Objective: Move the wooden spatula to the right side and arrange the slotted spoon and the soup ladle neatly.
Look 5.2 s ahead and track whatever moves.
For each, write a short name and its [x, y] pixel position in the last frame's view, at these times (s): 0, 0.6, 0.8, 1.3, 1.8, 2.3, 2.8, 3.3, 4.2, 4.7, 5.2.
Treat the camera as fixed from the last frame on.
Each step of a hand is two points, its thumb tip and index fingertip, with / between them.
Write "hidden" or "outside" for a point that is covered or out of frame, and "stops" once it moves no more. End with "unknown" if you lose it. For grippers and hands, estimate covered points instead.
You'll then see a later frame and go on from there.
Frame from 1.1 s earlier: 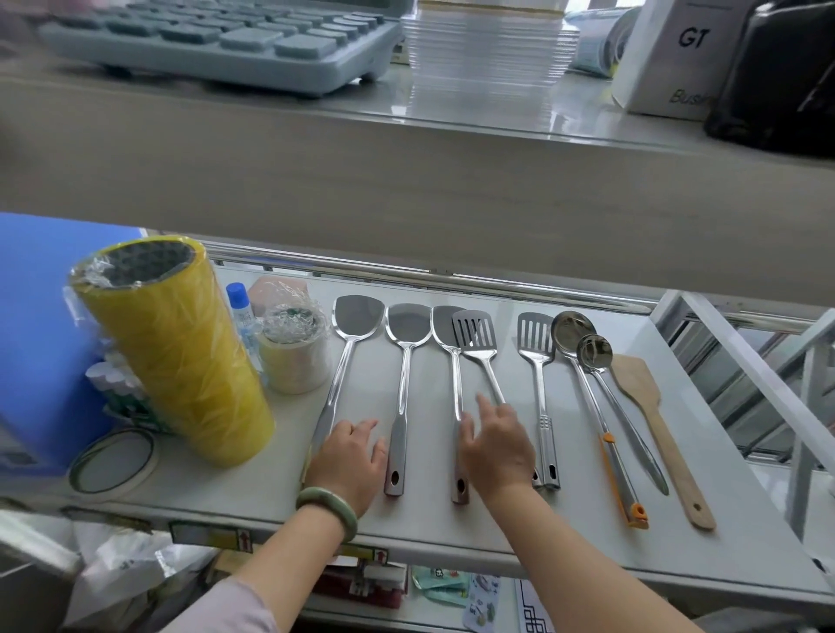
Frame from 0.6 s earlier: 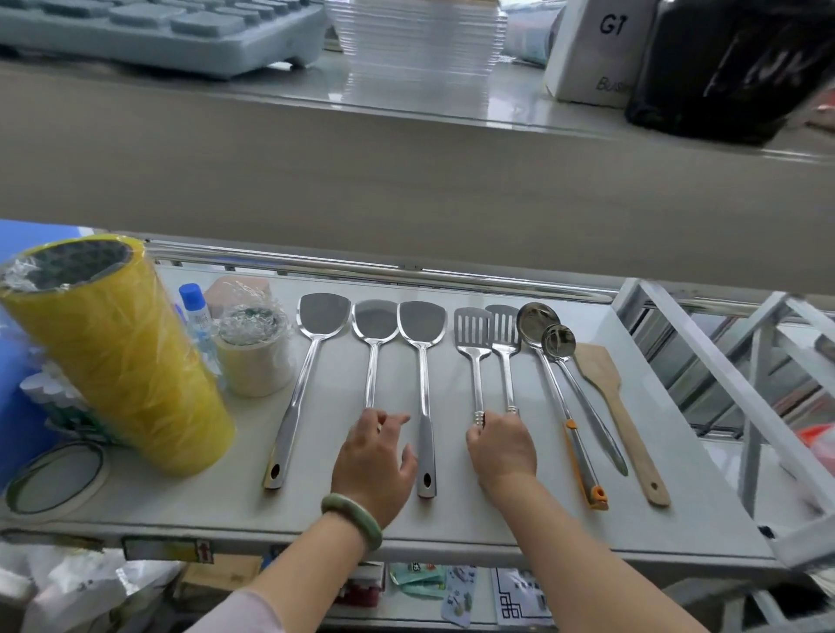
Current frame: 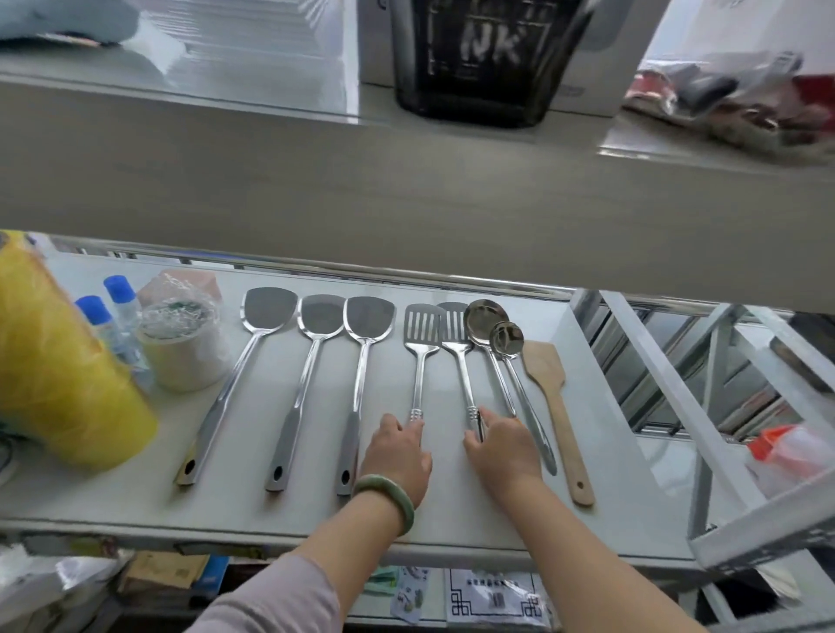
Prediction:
large steel ladle with orange handle trim: [506, 395] [513, 400] [513, 400] [516, 404] [522, 399] stops
small steel ladle: [524, 398] [524, 398] [523, 396] [530, 401] [560, 412] [566, 423] stops
wooden spatula: [560, 418] [560, 418] [560, 418] [563, 420] [593, 431] [597, 432] [596, 436] [610, 434] stops
left hand: [427, 444]/[420, 412] [421, 441]/[413, 404] [445, 429]/[435, 398] [561, 473]/[541, 415] [560, 463]/[540, 413] [561, 462]/[537, 418] [558, 464]/[535, 420] [559, 466]/[539, 424] [510, 457]/[481, 413] [430, 449]/[423, 415] [426, 454]/[419, 417]
right hand: [473, 426]/[480, 414] [461, 432]/[467, 429] [513, 410]/[515, 399] [545, 434]/[529, 408] [567, 446]/[558, 417] [579, 451]/[566, 420] [597, 457]/[600, 439] [566, 452]/[569, 428] [528, 456]/[523, 411] [467, 451]/[458, 409] [473, 456]/[458, 422]

